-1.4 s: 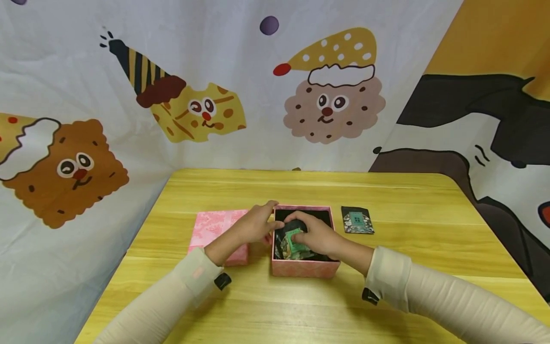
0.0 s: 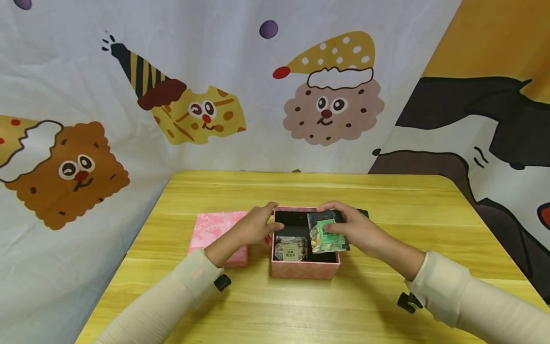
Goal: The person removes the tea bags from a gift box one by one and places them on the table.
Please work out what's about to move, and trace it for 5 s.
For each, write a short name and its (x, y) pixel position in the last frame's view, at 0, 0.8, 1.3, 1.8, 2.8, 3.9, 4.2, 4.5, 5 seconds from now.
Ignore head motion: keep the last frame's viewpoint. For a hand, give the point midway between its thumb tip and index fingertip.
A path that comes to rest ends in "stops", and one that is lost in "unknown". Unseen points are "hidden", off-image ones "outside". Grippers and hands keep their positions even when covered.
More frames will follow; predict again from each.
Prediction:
tea bag with green label: (327, 233) (358, 232) (362, 249) (363, 260) stops
right hand: (322, 219) (351, 216) (357, 235) (360, 249) (360, 245) (346, 228) (342, 223) (333, 221) (321, 220)

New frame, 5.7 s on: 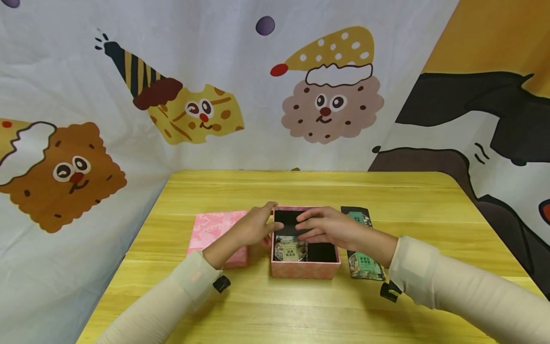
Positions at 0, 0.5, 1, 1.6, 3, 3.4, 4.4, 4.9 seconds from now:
tea bag with yellow label: (290, 248) (290, 248) (289, 248) (289, 246) (292, 243) (297, 241) (313, 238) (325, 239)
right hand: (301, 223) (292, 233) (291, 242) (293, 242) (288, 238) (293, 233) (308, 225) (320, 225)

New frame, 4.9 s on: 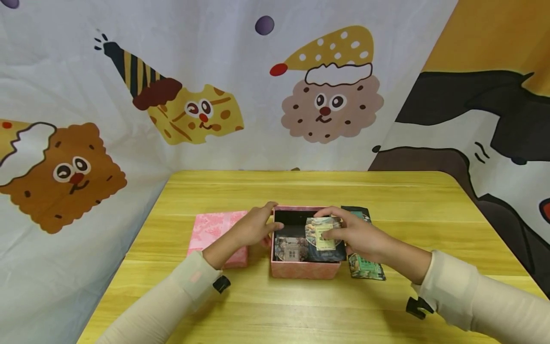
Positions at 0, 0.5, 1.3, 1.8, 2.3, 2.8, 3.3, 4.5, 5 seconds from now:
tea bag with yellow label: (325, 239) (341, 243) (370, 261) (373, 284) (375, 306) (374, 311) stops
right hand: (320, 225) (336, 227) (365, 244) (371, 269) (373, 292) (372, 301) (370, 279) (353, 225) (342, 220)

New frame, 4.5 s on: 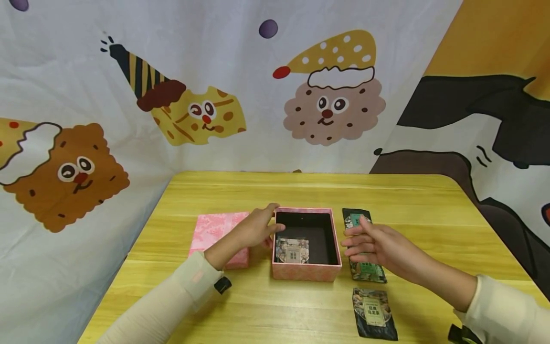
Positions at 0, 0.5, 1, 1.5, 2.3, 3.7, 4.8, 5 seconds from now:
tea bag with pale pink label: (292, 251) (292, 251) (292, 251) (292, 251) (292, 251) (291, 245) (294, 241) (296, 240)
right hand: (355, 227) (344, 222) (332, 219) (311, 218) (293, 227) (287, 241) (288, 234) (289, 230)

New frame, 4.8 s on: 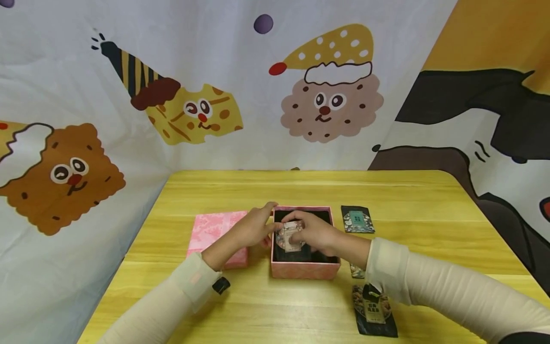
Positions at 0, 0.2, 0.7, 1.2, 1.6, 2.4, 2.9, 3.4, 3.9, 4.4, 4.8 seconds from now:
tea bag with pale pink label: (292, 240) (295, 239) (301, 233) (313, 223) (329, 216) (365, 209) (380, 210) (392, 214) (397, 215) (397, 217) (396, 219)
right hand: (287, 232) (288, 228) (294, 220) (307, 209) (323, 202) (360, 197) (379, 197) (396, 201) (401, 205) (404, 203) (398, 198)

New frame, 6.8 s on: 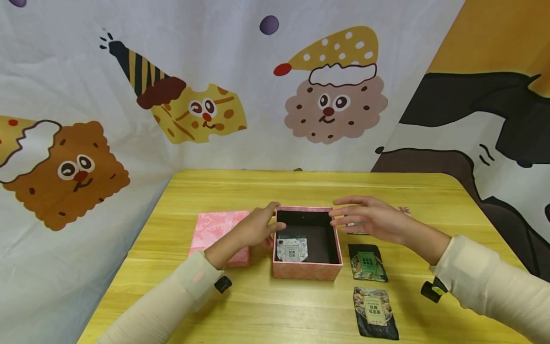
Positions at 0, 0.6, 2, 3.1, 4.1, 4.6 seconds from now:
right hand: (340, 207) (320, 213) (288, 230) (291, 233) (290, 241) (286, 238)

